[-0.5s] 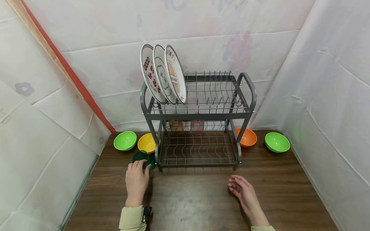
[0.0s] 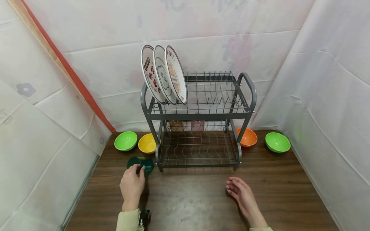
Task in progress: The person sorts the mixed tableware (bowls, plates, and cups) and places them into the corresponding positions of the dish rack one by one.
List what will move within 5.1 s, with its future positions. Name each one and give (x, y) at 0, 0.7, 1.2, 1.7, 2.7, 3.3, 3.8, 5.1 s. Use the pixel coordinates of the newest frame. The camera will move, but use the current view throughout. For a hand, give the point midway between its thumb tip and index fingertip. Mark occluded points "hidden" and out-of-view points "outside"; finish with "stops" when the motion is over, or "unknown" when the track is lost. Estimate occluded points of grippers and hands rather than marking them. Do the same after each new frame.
teal translucent cup: (140, 165) (152, 178) (174, 184) (199, 181) (210, 177) (209, 167) (216, 148) (217, 126)
left hand: (137, 167) (139, 170) (162, 175) (184, 175) (198, 189) (199, 185) (188, 182) (154, 177)
right hand: (226, 180) (207, 187) (198, 192) (197, 193) (208, 177) (207, 166) (213, 148) (214, 124)

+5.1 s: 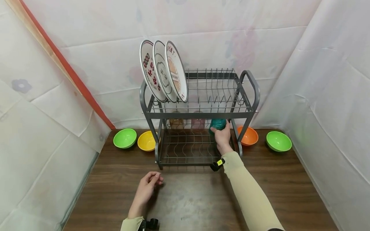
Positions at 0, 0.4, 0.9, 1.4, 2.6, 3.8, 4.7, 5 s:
green plastic bowl: (279, 141) (279, 141) (279, 141) (279, 141) (279, 141) (279, 141) (275, 154) (274, 161)
left hand: (154, 176) (158, 175) (160, 174) (163, 175) (176, 178) (174, 180) (159, 177) (157, 176)
right hand: (215, 122) (214, 120) (216, 125) (212, 139) (217, 173) (266, 148) (261, 159) (262, 164)

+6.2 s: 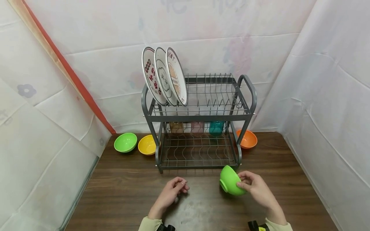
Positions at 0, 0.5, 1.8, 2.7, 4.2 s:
green plastic bowl: (232, 181) (224, 168) (199, 178) (204, 173) (218, 143)
left hand: (181, 183) (184, 186) (182, 173) (201, 168) (221, 153)
right hand: (232, 181) (227, 173) (207, 179) (212, 177) (208, 183)

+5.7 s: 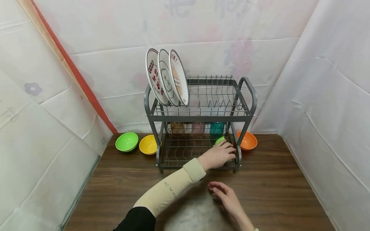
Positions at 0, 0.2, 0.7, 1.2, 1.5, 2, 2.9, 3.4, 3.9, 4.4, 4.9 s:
orange plastic bowl: (247, 141) (247, 141) (247, 141) (247, 141) (247, 141) (247, 141) (249, 144) (255, 149) (253, 158) (246, 175) (233, 184)
left hand: (229, 159) (230, 160) (218, 162) (201, 174) (193, 180) (169, 179) (153, 180) (158, 178) (172, 181) (170, 178) (169, 174)
right hand: (207, 186) (209, 185) (225, 179) (242, 170) (244, 166) (246, 157) (243, 154) (246, 158) (245, 165) (245, 174) (231, 184)

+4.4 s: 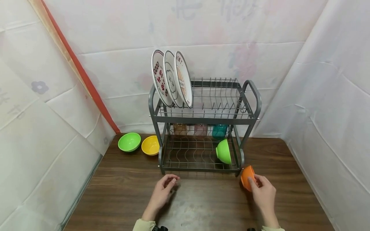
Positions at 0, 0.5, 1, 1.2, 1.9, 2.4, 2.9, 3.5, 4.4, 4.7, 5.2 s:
orange plastic bowl: (249, 178) (235, 187) (215, 196) (208, 200) (205, 201) (202, 200) (198, 198) (194, 193) (199, 160) (204, 153) (210, 146)
left hand: (172, 180) (171, 175) (181, 179) (188, 183) (196, 194) (192, 193) (190, 190) (189, 184) (197, 166) (204, 164) (213, 162)
right hand: (247, 178) (233, 187) (211, 194) (206, 197) (203, 197) (203, 195) (205, 195) (210, 193) (221, 190) (214, 192) (205, 197)

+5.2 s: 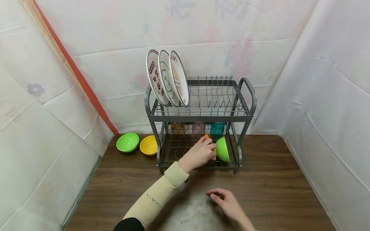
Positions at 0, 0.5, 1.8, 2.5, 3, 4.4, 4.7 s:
left hand: (211, 159) (215, 160) (217, 188) (177, 185) (152, 176) (149, 155) (149, 158)
right hand: (204, 195) (202, 195) (215, 184) (221, 183) (219, 184) (198, 202) (200, 199)

